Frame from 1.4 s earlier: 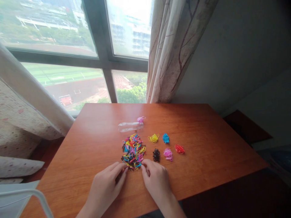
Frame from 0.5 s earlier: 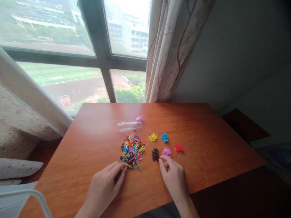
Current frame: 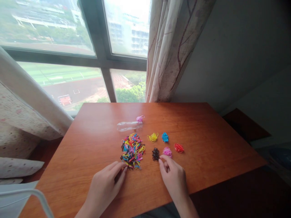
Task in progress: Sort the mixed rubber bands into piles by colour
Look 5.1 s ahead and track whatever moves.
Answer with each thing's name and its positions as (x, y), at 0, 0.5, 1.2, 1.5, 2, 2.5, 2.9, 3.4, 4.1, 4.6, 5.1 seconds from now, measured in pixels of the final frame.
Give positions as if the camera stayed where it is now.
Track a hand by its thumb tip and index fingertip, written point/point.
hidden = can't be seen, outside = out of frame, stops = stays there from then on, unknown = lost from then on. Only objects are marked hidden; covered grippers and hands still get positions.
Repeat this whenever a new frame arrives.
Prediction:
black rubber band: hidden hidden (130, 167) (129, 167) (127, 169) (153, 151) (157, 152) (157, 152) (154, 151) stops
left hand: (124, 170)/(127, 169) (124, 169)/(127, 167) (125, 169)/(128, 165) (124, 169)/(127, 167) (123, 170)/(126, 168) (148, 152)/(149, 156) (153, 151)/(153, 154) (151, 151)/(151, 155) (149, 152)/(149, 156) stops
right hand: (162, 159)/(160, 160) (146, 168)/(142, 170) (145, 168)/(141, 172) (145, 168)/(141, 173) (144, 169)/(141, 173) (146, 172)/(144, 176) stops

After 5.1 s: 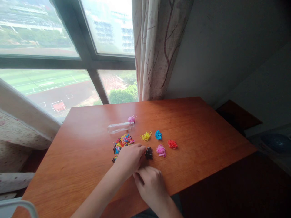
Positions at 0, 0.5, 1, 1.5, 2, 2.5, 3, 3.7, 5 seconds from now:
blue rubber band: hidden (142, 162) (160, 136) hidden hidden hidden hidden hidden hidden
yellow rubber band: hidden (130, 167) (130, 167) (130, 167) (130, 167) (131, 167) (131, 166) (143, 149) hidden
left hand: (141, 153)/(142, 157) (127, 159)/(130, 158) (115, 174)/(120, 171) (112, 172)/(116, 169) (116, 173)/(119, 171) (118, 174)/(122, 172) (118, 173)/(122, 170) (119, 174)/(122, 173) (119, 174)/(122, 174)
right hand: (138, 174)/(136, 178) (148, 164)/(145, 165) (164, 137)/(162, 137) (151, 157)/(147, 158) (137, 174)/(134, 178) (136, 172)/(133, 175) (136, 171)/(134, 174) (147, 152)/(145, 154) (134, 172)/(132, 171)

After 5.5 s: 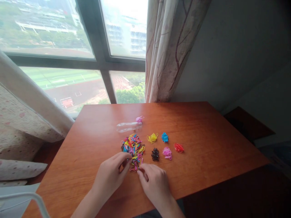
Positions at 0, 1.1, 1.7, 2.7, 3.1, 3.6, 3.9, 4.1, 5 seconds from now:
yellow rubber band: (132, 159) (142, 142) hidden hidden hidden hidden hidden hidden hidden
black rubber band: hidden (140, 165) (141, 167) (157, 161) hidden hidden hidden hidden hidden
red rubber band: hidden hidden hidden (133, 170) (133, 170) (135, 172) (134, 173) (135, 172) (149, 162)
left hand: (129, 161)/(131, 160) (140, 142)/(138, 144) (127, 170)/(129, 169) (128, 169)/(130, 169) (128, 170)/(130, 169) (129, 173)/(132, 170) stops
right hand: (141, 170)/(140, 174) (145, 168)/(141, 170) (146, 168)/(143, 170) (161, 164)/(160, 165) (153, 170)/(150, 173) (142, 173)/(140, 178) (139, 174)/(138, 178) (139, 173)/(138, 178) (155, 167)/(152, 168)

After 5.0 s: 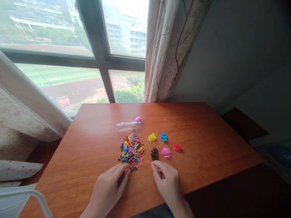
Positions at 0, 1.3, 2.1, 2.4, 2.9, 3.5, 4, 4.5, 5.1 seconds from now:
black rubber band: (131, 168) (131, 168) (157, 150) (156, 150) hidden hidden hidden hidden hidden
black rubber band: (134, 170) (134, 170) hidden hidden (138, 170) (156, 162) (153, 164) stops
pink rubber band: (135, 165) (135, 165) (135, 165) (135, 165) (135, 165) (135, 165) (135, 165) (135, 166) (166, 157)
left hand: (127, 173)/(132, 169) (127, 171)/(129, 172) (150, 154)/(150, 157) (152, 150)/(151, 154) (130, 164)/(133, 164) (124, 175)/(127, 176) stops
right hand: (155, 166)/(151, 167) (160, 166)/(156, 166) (140, 175)/(138, 180) (141, 175)/(138, 179) (143, 173)/(140, 176) (159, 162)/(157, 166) (160, 163)/(157, 165) (137, 170)/(136, 171) (168, 161)/(166, 160)

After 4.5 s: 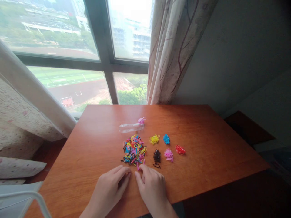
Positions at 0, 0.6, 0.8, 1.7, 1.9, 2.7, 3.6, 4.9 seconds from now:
pink rubber band: (138, 167) (168, 159) (168, 158) hidden hidden hidden hidden hidden
yellow rubber band: hidden hidden hidden hidden hidden hidden (126, 160) (142, 160)
left hand: (127, 174)/(129, 177) (127, 174)/(129, 176) (127, 174)/(130, 176) (127, 174)/(129, 176) (127, 174)/(129, 177) (128, 167)/(129, 167) (125, 162)/(128, 160) (139, 159)/(141, 159)
right hand: (139, 171)/(138, 172) (170, 163)/(168, 162) (173, 160)/(171, 160) (160, 170)/(154, 166) (160, 171)/(153, 166) (154, 172)/(147, 169) (154, 171)/(147, 169) (155, 173)/(148, 173)

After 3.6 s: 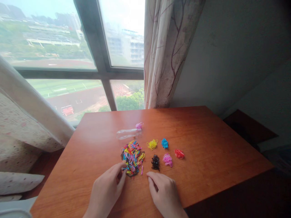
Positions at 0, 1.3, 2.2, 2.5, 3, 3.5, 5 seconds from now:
pink rubber band: (142, 170) (142, 170) (142, 170) (142, 171) (168, 164) (161, 168) hidden
yellow rubber band: (124, 168) (140, 167) (141, 171) stops
left hand: (123, 171)/(126, 168) (137, 166)/(140, 166) (125, 177)/(129, 175) stops
right hand: (153, 178)/(146, 177) (154, 180)/(147, 181) (146, 172)/(143, 177) (147, 171)/(144, 178) (170, 166)/(169, 168) (165, 171)/(164, 175) (151, 179)/(149, 185)

